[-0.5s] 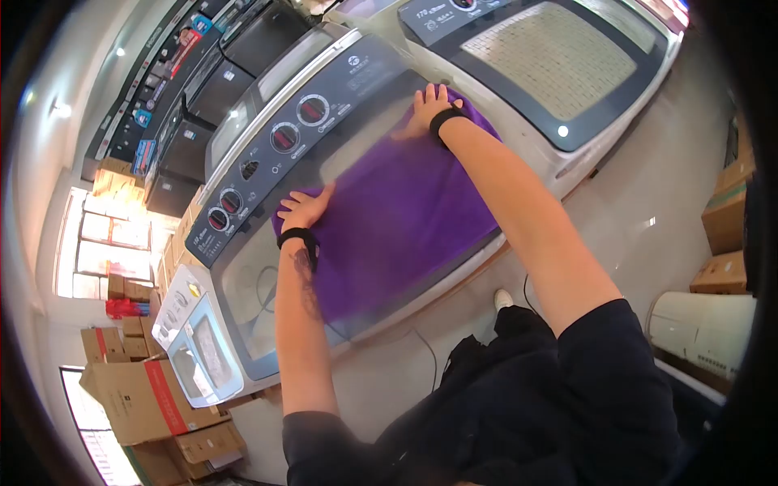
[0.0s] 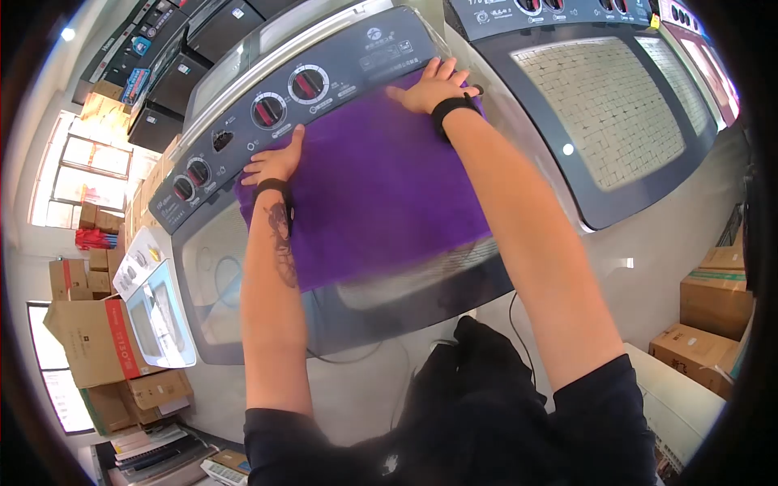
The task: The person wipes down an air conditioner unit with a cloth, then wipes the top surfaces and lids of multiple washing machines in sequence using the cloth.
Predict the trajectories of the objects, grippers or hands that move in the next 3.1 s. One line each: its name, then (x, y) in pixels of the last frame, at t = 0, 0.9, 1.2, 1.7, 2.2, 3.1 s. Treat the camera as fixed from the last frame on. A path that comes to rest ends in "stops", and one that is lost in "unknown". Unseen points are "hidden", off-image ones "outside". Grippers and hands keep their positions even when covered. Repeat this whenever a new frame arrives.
purple cloth: (384, 253) (411, 285) (418, 352) (532, 366) (635, 164) (679, 154)

